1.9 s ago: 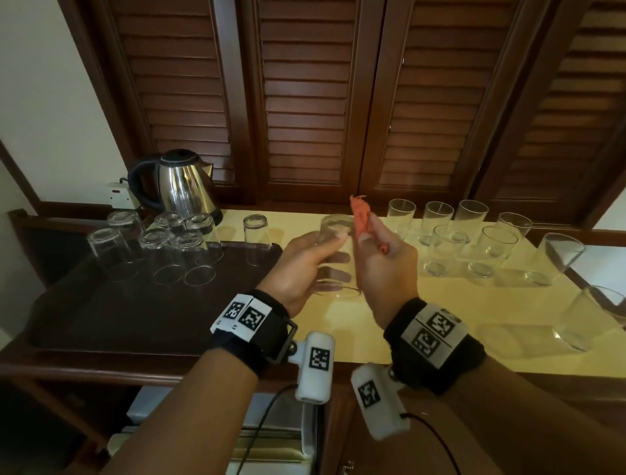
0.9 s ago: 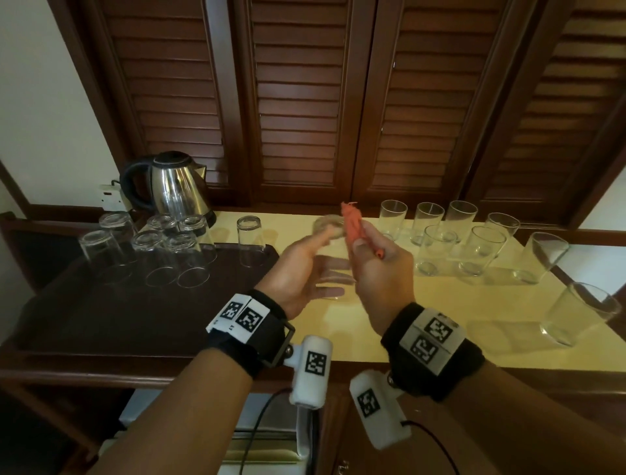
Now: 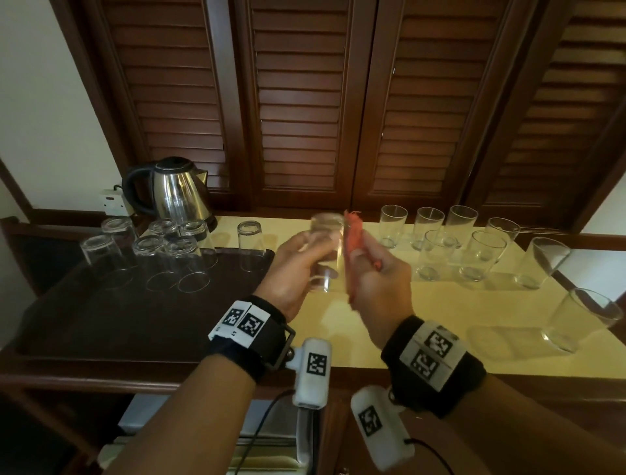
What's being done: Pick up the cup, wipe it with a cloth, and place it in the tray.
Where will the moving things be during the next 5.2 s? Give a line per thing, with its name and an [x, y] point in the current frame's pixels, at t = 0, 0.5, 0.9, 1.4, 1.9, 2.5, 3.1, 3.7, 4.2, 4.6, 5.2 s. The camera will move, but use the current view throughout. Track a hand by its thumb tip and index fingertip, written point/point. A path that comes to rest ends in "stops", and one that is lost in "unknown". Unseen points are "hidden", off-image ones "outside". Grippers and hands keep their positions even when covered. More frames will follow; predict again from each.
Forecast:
clear drinking glass: [327, 252] [335, 256] [325, 259] [319, 253] [320, 253] [332, 267] [341, 270] [323, 259] [322, 271] [309, 267] [315, 270]
orange-red cloth: [353, 238] [360, 234] [345, 238] [341, 241] [342, 241] [352, 243] [365, 237] [346, 242] [326, 244] [317, 252] [325, 250]
left hand: [334, 231]/[339, 239] [337, 235]/[340, 243] [330, 226]/[336, 243] [324, 226]/[333, 240] [326, 224]/[338, 239] [332, 237]/[343, 245] [341, 243]/[346, 253] [330, 235]/[335, 245] [339, 287]/[321, 252] [328, 280]/[313, 245] [329, 283]/[313, 247]
right hand: [357, 249]/[354, 221] [360, 244]/[360, 217] [351, 251]/[353, 223] [348, 256]/[350, 226] [350, 256]/[351, 226] [359, 253]/[360, 226] [366, 248]/[359, 226] [353, 254]/[352, 226] [347, 263]/[325, 237] [340, 266]/[318, 250] [342, 258]/[325, 246]

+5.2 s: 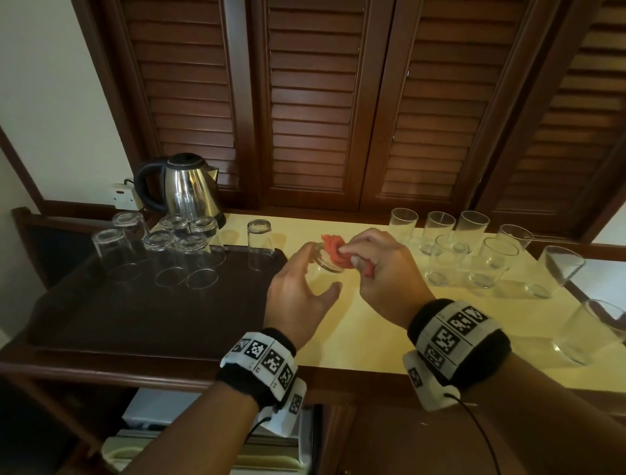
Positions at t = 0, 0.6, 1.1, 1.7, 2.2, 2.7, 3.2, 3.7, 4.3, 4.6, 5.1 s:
clear drinking glass: [326, 271] [327, 277] [332, 278] [331, 279] [338, 277] [343, 275] [337, 279] [332, 281] [304, 277] [316, 282] [327, 272]
orange-red cloth: [337, 252] [326, 250] [333, 250] [329, 257] [339, 252] [346, 247] [343, 255] [340, 262] [330, 286] [317, 296] [334, 290]
left hand: [340, 285]/[325, 249] [343, 287]/[326, 248] [347, 289]/[329, 248] [347, 289]/[330, 248] [352, 289]/[335, 246] [354, 285]/[340, 244] [351, 290]/[333, 253] [349, 292]/[329, 255] [295, 249]/[295, 259] [310, 256]/[306, 265] [327, 244]/[312, 243]
right hand: [355, 261]/[338, 248] [343, 259]/[327, 253] [345, 260]/[333, 255] [349, 265]/[332, 262] [359, 267]/[339, 255] [364, 258]/[346, 249] [361, 265]/[340, 256] [358, 266]/[336, 262] [334, 291]/[327, 273] [329, 328]/[300, 277] [340, 304]/[305, 271]

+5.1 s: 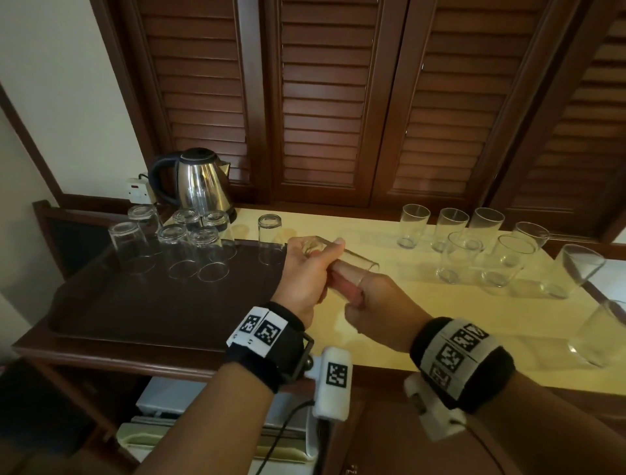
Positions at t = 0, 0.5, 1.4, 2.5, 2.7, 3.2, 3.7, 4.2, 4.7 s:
clear drinking glass: [337, 266] [333, 269] [329, 268] [324, 270] [324, 267] [326, 265] [329, 262] [324, 264] [324, 267]
orange-red cloth: [344, 285] [343, 285] [338, 282] [336, 286] [333, 288] [337, 290] [341, 278] [334, 291] [333, 297]
left hand: [338, 239]/[322, 238] [329, 245]/[317, 240] [324, 247]/[309, 241] [321, 245]/[302, 246] [322, 241]/[301, 240] [326, 247]/[304, 240] [329, 240]/[308, 237] [325, 241]/[302, 238] [324, 252]/[303, 244]
right hand: [350, 299]/[315, 265] [333, 313]/[312, 277] [326, 307]/[310, 281] [321, 316]/[302, 283] [338, 305]/[296, 275] [325, 316]/[301, 277] [326, 310]/[308, 272] [332, 302]/[296, 273] [328, 315]/[299, 284]

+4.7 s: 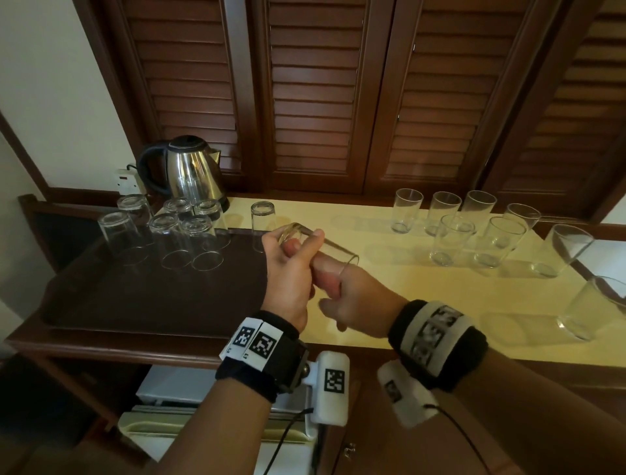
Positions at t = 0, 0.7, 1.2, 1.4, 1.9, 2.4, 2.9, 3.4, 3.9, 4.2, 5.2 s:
clear drinking glass: [318, 251] [323, 254] [332, 251] [332, 258] [329, 255] [327, 252] [326, 256] [321, 255] [311, 255] [313, 250] [323, 252]
orange-red cloth: [328, 280] [331, 279] [347, 269] [339, 276] [335, 280] [338, 270] [332, 275] [324, 277] [322, 273] [322, 281] [330, 274]
left hand: [318, 236]/[296, 229] [322, 230]/[301, 228] [339, 235]/[311, 225] [333, 234]/[312, 233] [332, 237]/[308, 227] [329, 232]/[305, 224] [321, 230]/[301, 233] [319, 236]/[301, 229] [316, 238]/[289, 230] [311, 232]/[290, 226] [317, 228]/[299, 232]
right hand: [323, 298]/[294, 268] [336, 294]/[299, 270] [333, 299]/[316, 276] [350, 289]/[309, 266] [336, 296]/[310, 278] [322, 302]/[302, 272] [336, 293]/[299, 261] [329, 292]/[294, 269] [316, 301]/[294, 281] [318, 291]/[283, 260] [333, 289]/[296, 258]

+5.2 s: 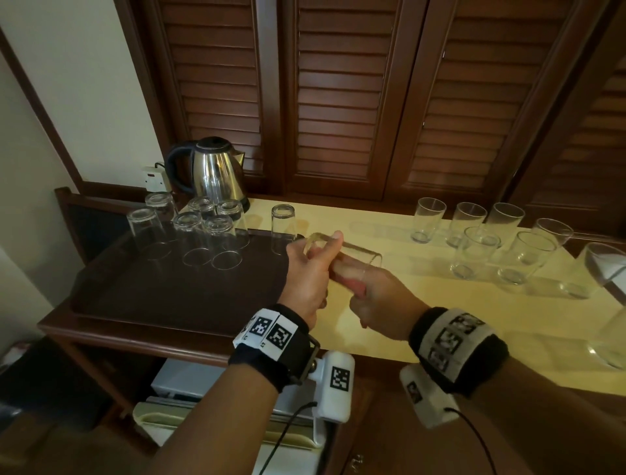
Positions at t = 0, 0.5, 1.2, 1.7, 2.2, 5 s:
clear drinking glass: [611, 341] [611, 341] [611, 341] [611, 341] [611, 341] outside
orange-red cloth: [349, 281] [336, 285] [345, 277] [341, 285] [346, 278] hidden
left hand: [338, 235]/[319, 237] [328, 232]/[313, 232] [330, 227]/[317, 229] [332, 230]/[317, 228] [337, 238]/[321, 233] outside
right hand: [351, 297]/[315, 263] [339, 295]/[298, 261] [344, 293]/[303, 253] [340, 301]/[304, 264] [332, 307]/[313, 259] unknown

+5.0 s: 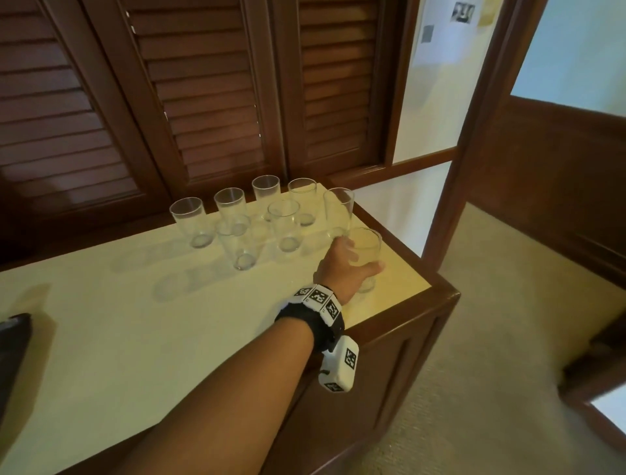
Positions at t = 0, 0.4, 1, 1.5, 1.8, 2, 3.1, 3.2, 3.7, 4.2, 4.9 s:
clear drinking glass: [364, 259] [211, 300] outside outside outside outside outside outside outside outside outside
orange-red cloth: hidden [377, 415] outside outside outside [5, 299] [16, 304] [45, 301] [28, 319] [23, 318] [3, 299]
left hand: [384, 262]/[357, 245] [252, 287]/[242, 276] outside outside outside outside/[36, 306] outside/[36, 282] outside/[48, 291] outside/[60, 298] outside/[40, 293] outside/[36, 285]

